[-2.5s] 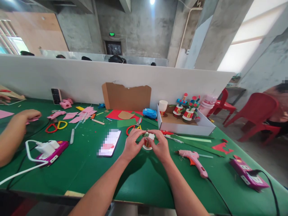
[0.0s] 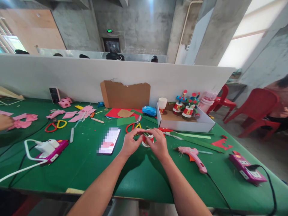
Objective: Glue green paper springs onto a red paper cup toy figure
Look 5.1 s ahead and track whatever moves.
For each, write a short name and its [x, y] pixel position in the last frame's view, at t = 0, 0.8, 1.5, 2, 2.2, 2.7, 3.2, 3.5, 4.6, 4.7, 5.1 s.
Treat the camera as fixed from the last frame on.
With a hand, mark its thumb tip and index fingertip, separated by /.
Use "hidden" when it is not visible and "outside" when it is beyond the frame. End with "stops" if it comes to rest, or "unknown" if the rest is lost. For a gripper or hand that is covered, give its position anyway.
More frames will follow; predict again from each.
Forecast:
green folded paper spring: [147, 134] [148, 131] [147, 135] [151, 129] [151, 130] [147, 132] [150, 130] [148, 131] [146, 133] stops
left hand: [143, 135]/[146, 132] [139, 129]/[140, 131] [143, 134]/[145, 134] [141, 132]/[143, 131] [144, 132]/[143, 131] [143, 133]/[143, 135] [142, 131]/[142, 133] stops
right hand: [146, 136]/[144, 133] [149, 133]/[147, 131] [146, 135]/[144, 133] [151, 131]/[151, 129] [151, 131]/[151, 129] [147, 133]/[147, 131] [150, 132]/[150, 129] [148, 133]/[148, 130] [149, 134]/[145, 131] stops

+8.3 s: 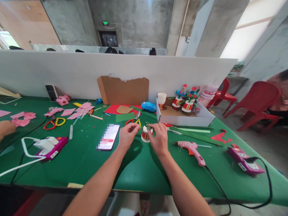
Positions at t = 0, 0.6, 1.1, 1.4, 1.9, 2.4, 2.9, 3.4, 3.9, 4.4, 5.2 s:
green folded paper spring: [149, 127] [158, 121] [154, 123] [148, 125] [144, 128] [144, 127] [144, 128] [143, 127] [141, 128] [137, 124] [143, 129]
pink hot glue gun: [192, 149] [192, 149] [192, 149] [192, 149] [192, 149] [192, 149] [192, 149] [192, 149] [192, 149] [192, 149] [169, 136]
left hand: [139, 126]/[139, 127] [146, 144]/[146, 148] [148, 148]/[151, 152] [141, 129]/[140, 121] [143, 129]/[143, 125] [144, 129]/[143, 125] [144, 129]/[142, 127] [144, 129]/[143, 127] [142, 130]/[142, 127] [138, 126]/[138, 123] [143, 131]/[142, 127]
right hand: [149, 128]/[147, 127] [157, 122]/[158, 121] [154, 123]/[155, 121] [149, 127]/[151, 124] [144, 131]/[146, 127] [145, 130]/[145, 126] [145, 131]/[144, 127] [146, 130]/[145, 126] [200, 148]/[201, 149] [196, 152]/[199, 156] [169, 143]/[168, 141]

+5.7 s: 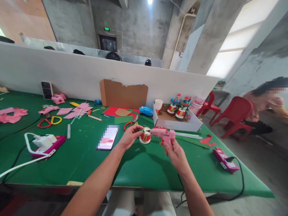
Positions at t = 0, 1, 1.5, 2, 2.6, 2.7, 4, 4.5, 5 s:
green folded paper spring: [144, 130] [143, 130] [143, 130] [143, 130] [143, 130] [143, 130] [141, 129] [139, 128] [142, 125]
pink hot glue gun: [165, 134] [164, 134] [164, 134] [164, 134] [165, 134] [165, 134] [166, 135] [191, 144] [192, 148]
left hand: [144, 132]/[143, 129] [145, 132]/[143, 129] [145, 132]/[143, 129] [145, 132]/[143, 129] [143, 131]/[143, 128] [143, 131]/[143, 129] [141, 130]/[141, 128] [139, 129]/[139, 126] [142, 126]/[142, 122]
right hand: [164, 142]/[163, 144] [163, 142]/[163, 143] [163, 142]/[162, 143] [163, 142]/[163, 143] [165, 140]/[164, 143] [165, 140]/[163, 143] [167, 141]/[164, 144] [187, 146]/[186, 153] [180, 143]/[179, 148]

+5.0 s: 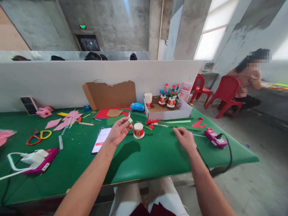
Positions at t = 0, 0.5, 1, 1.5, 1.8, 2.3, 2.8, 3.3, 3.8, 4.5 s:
green folded paper spring: [130, 121] [130, 116] [133, 116] [137, 119] [137, 122] [138, 123] stops
left hand: [130, 121]/[130, 119] [130, 116]/[129, 114] [135, 118]/[134, 115] [138, 121]/[138, 118] [138, 123]/[140, 121] [137, 124]/[140, 123] [137, 124]/[140, 123] [137, 124]/[140, 124] stops
right hand: [171, 130]/[171, 135] [152, 115]/[152, 112] [134, 132]/[139, 123] [135, 132]/[138, 125] [135, 131]/[138, 125] [135, 131]/[139, 125] [136, 131]/[138, 125] [135, 131]/[138, 125] [135, 131]/[138, 125] [145, 128]/[139, 124]

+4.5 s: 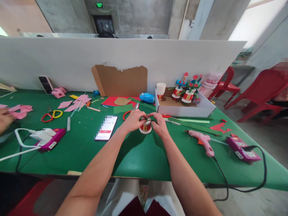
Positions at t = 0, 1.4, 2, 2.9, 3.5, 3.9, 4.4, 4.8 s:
left hand: [144, 119]/[146, 120] [140, 119]/[145, 122] [136, 117]/[144, 116] [131, 109]/[136, 102] [140, 119]/[141, 120] [141, 120]/[142, 122] [137, 112]/[136, 113] [147, 127]/[147, 113]
right hand: [152, 123]/[146, 118] [144, 124]/[145, 117] [145, 122]/[146, 115] [166, 112]/[165, 110] [142, 126]/[147, 114] [143, 125]/[146, 114] [148, 120]/[151, 110] [166, 111]/[164, 109]

